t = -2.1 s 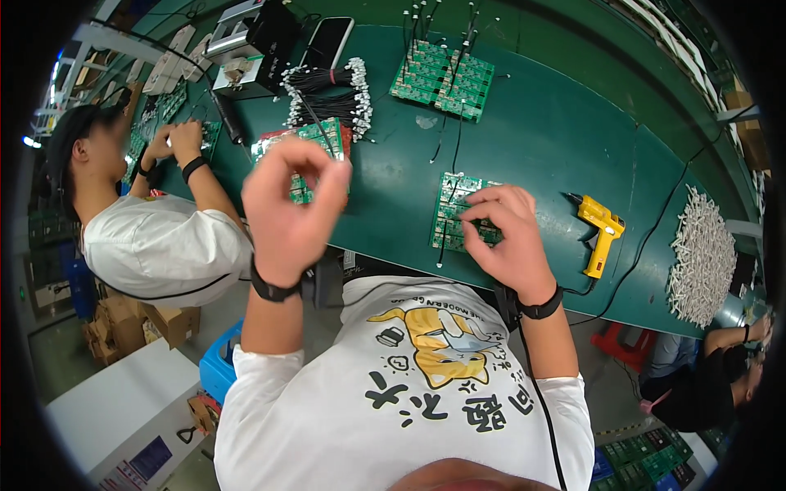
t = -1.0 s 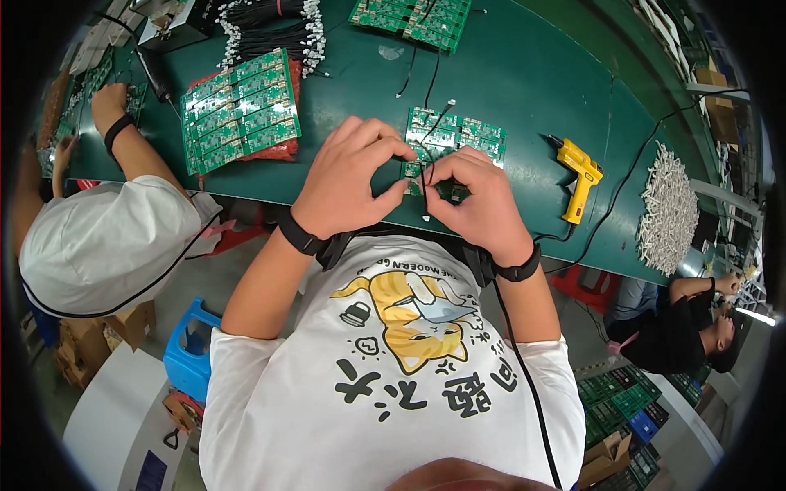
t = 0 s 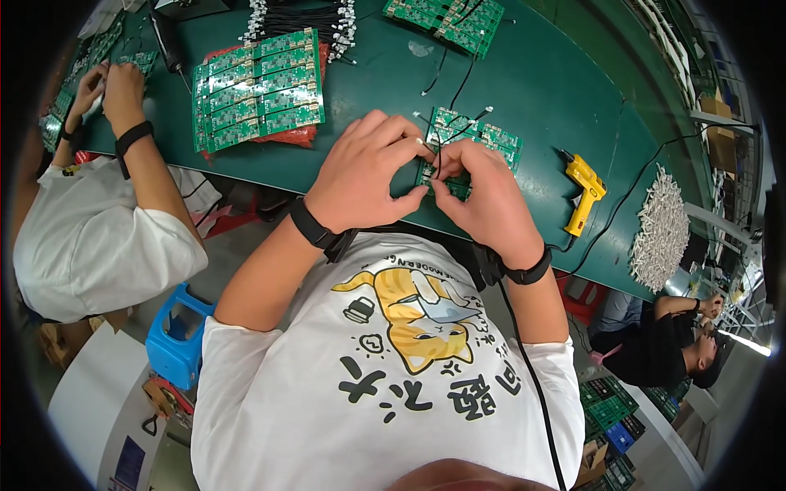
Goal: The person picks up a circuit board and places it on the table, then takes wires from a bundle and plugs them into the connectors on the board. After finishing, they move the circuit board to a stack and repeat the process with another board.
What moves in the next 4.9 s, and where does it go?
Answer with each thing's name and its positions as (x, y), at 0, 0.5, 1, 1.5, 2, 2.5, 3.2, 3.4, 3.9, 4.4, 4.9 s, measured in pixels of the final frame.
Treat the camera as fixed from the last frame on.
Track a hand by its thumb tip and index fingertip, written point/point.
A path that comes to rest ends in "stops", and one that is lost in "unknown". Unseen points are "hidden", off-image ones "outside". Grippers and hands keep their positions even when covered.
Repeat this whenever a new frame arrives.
black wire with white plugs: (438, 155) (428, 189) (435, 190) stops
black wire with white plugs: hidden hidden hidden hidden (313, 6) outside (428, 117) (437, 134) (502, 143) (502, 133) (502, 147)
left hand: (415, 185)/(424, 159) (415, 185)/(421, 158) (323, 48)/(325, 31) (313, 37)/(315, 25) (292, 17)/(294, 9) outside (413, 126)/(411, 107) (419, 141)/(422, 124) (379, 134)/(383, 115) (405, 159)/(399, 145) (412, 163)/(417, 139)
right hand: (438, 183)/(444, 168) (437, 185)/(440, 168) (468, 188)/(492, 148) (464, 193)/(487, 145) unknown

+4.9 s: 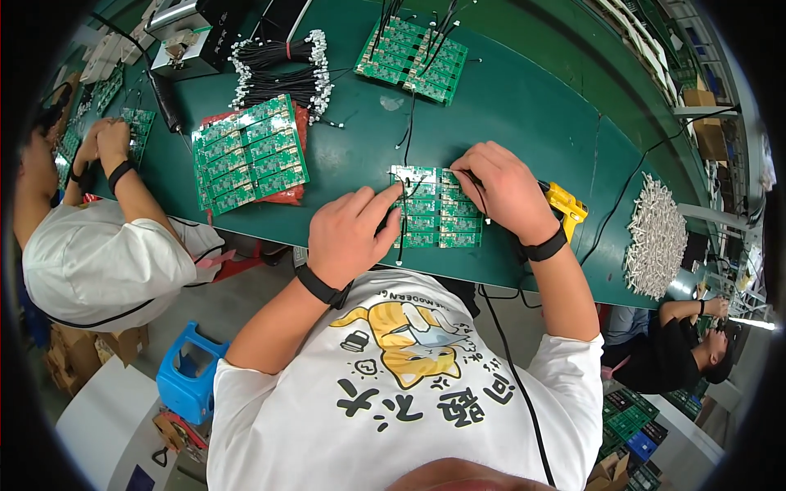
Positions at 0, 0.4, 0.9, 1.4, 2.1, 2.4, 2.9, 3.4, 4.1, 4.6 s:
black wire with white plugs: (476, 185) (471, 184) (462, 169) (458, 170) (451, 173) stops
black wire with white plugs: hidden hidden hidden (372, 210) (405, 200) (413, 180) (442, 171) (470, 162) (466, 183) (465, 176)
left hand: (393, 211)/(396, 187) (394, 212)/(400, 188) (380, 206)/(382, 192) (366, 215)/(374, 202) (341, 224)/(344, 224) (349, 211)/(345, 216) (366, 214)/(355, 215) (369, 211)/(355, 216) stops
right hand: (461, 176)/(461, 169) (461, 175)/(463, 170) (458, 175)/(458, 171) (438, 202)/(436, 180) (445, 219)/(445, 213) (445, 195)/(447, 187) (498, 184)/(500, 178) (443, 189)/(440, 180) (443, 192)/(442, 183) (445, 191)/(445, 186)

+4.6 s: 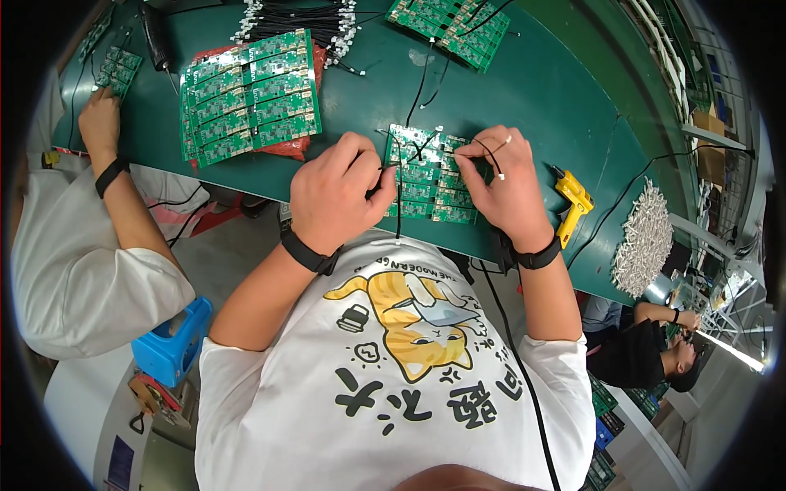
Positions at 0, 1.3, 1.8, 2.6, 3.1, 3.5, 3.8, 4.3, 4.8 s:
black wire with white plugs: (490, 152) (490, 111) stops
black wire with white plugs: (386, 168) (461, 166) (484, 155) (490, 140) (458, 150) (485, 148) stops
black wire with white plugs: hidden hidden hidden hidden hidden hidden hidden (345, 2) (113, 18)
left hand: (384, 172)/(366, 181) (402, 190)/(389, 200) (381, 171)/(376, 160) (389, 171)/(380, 159) (387, 168)/(379, 153) (355, 105)/(348, 91) (330, 67)/(344, 64) (315, 19)/(314, 11) (198, 23)/outside
right hand: (463, 162)/(466, 157) (431, 186)/(428, 171) (453, 156)/(451, 143) (452, 152)/(453, 142) (454, 152)/(454, 144) (450, 162)/(454, 146) (445, 161)/(451, 144) (447, 160)/(453, 147) (463, 168)/(469, 153)

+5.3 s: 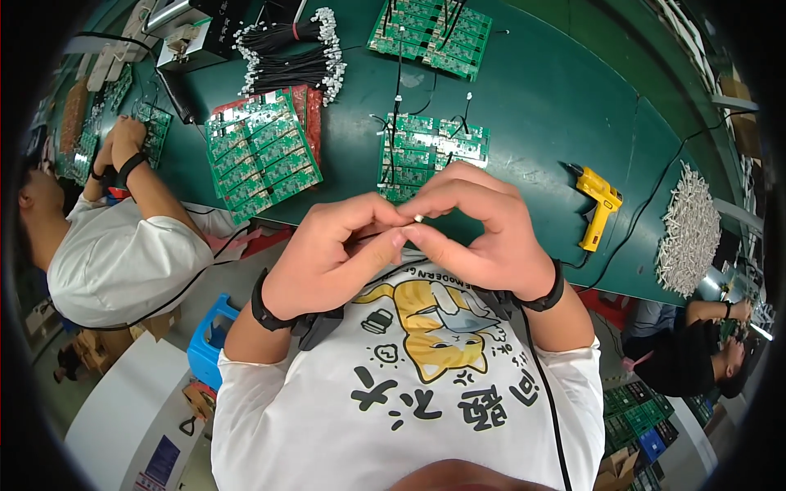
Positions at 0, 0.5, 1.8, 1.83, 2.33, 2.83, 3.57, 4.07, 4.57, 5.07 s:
black wire with white plugs: (410, 222) (437, 226) (467, 188) (471, 196) (471, 164) (464, 151) stops
black wire with white plugs: hidden (413, 239) hidden hidden hidden (421, 220) (474, 196) (475, 174) (487, 180) (483, 172)
left hand: (396, 236)/(398, 234) (416, 241)/(399, 238) (425, 222)/(433, 186) (424, 222)/(432, 186) (425, 221)/(434, 185) (423, 227)/(420, 214) (408, 227)/(403, 210) (411, 207)/(415, 195) (415, 206)/(417, 199) (418, 203)/(413, 203)
right hand: (418, 236)/(416, 217) (448, 231)/(447, 228) (460, 184)/(460, 175) (461, 184)/(460, 175) (462, 180)/(463, 173) (465, 201)/(469, 187) (464, 205)/(464, 197) (454, 198)/(452, 189) stops

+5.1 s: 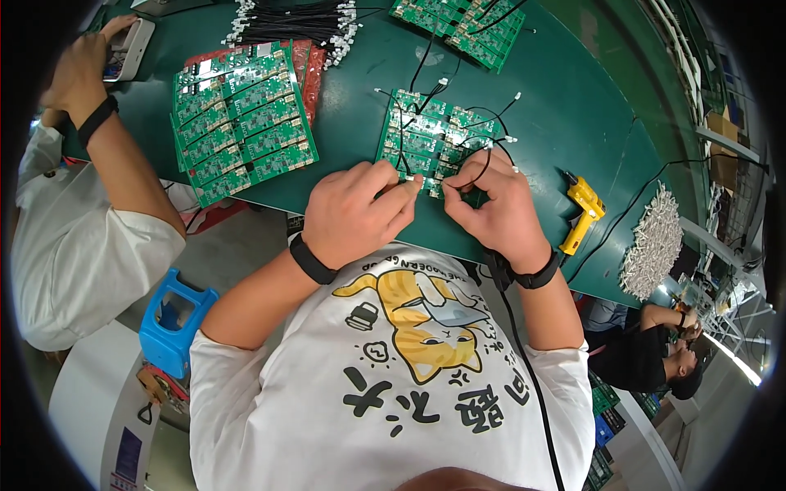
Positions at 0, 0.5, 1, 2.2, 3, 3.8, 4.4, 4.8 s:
green circuit board panel: (437, 145) (476, 181) outside outside outside (466, 3) (495, 11) (491, 43)
stack of wired circuit boards: (459, 25) (459, 25) (459, 25) (459, 25) (459, 25) (458, 15) (478, 20) (462, 46)
green circuit board panel: (244, 125) (244, 125) (244, 125) (244, 125) (244, 125) (248, 124) (244, 106) (235, 115)
left hand: (409, 193)/(406, 193) (394, 219)/(394, 203) (395, 212)/(399, 193) (399, 198)/(396, 197) (400, 192)/(396, 192) (251, 167)/(276, 171) (231, 153)/(259, 166) (262, 176)/(288, 166)
right hand: (449, 192)/(451, 185) (502, 214)/(515, 213) (609, 34)/(619, 40) (508, 63)/(519, 50) (487, 35)/(481, 39) (497, 22)/(478, 17) (526, 42)/(503, 27) (534, 62)/(497, 38)

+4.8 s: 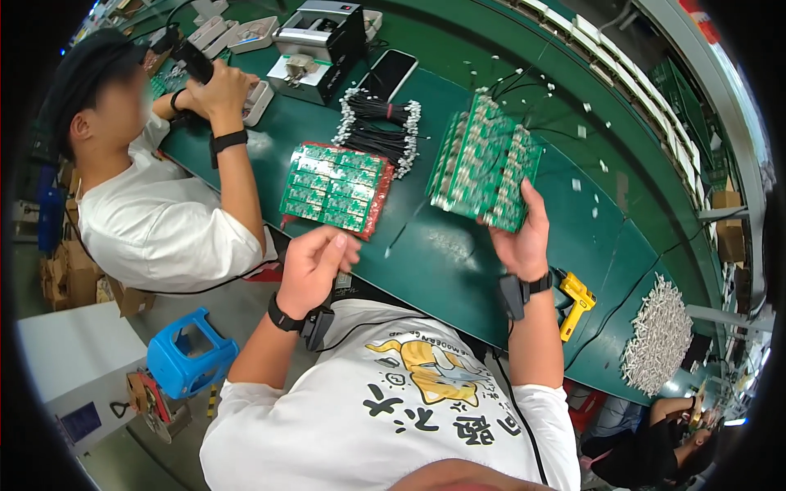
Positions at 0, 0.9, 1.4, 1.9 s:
green circuit board panel: (494, 169) (347, 181) stops
stack of wired circuit boards: (479, 172) (348, 188) stops
left hand: (340, 233)/(356, 236) (316, 181)/(296, 154) (283, 241)/(270, 226) (417, 266)/(393, 274)
right hand: (526, 181)/(504, 166) (395, 205)/(413, 174) (472, 227)/(482, 251) (516, 262)/(521, 285)

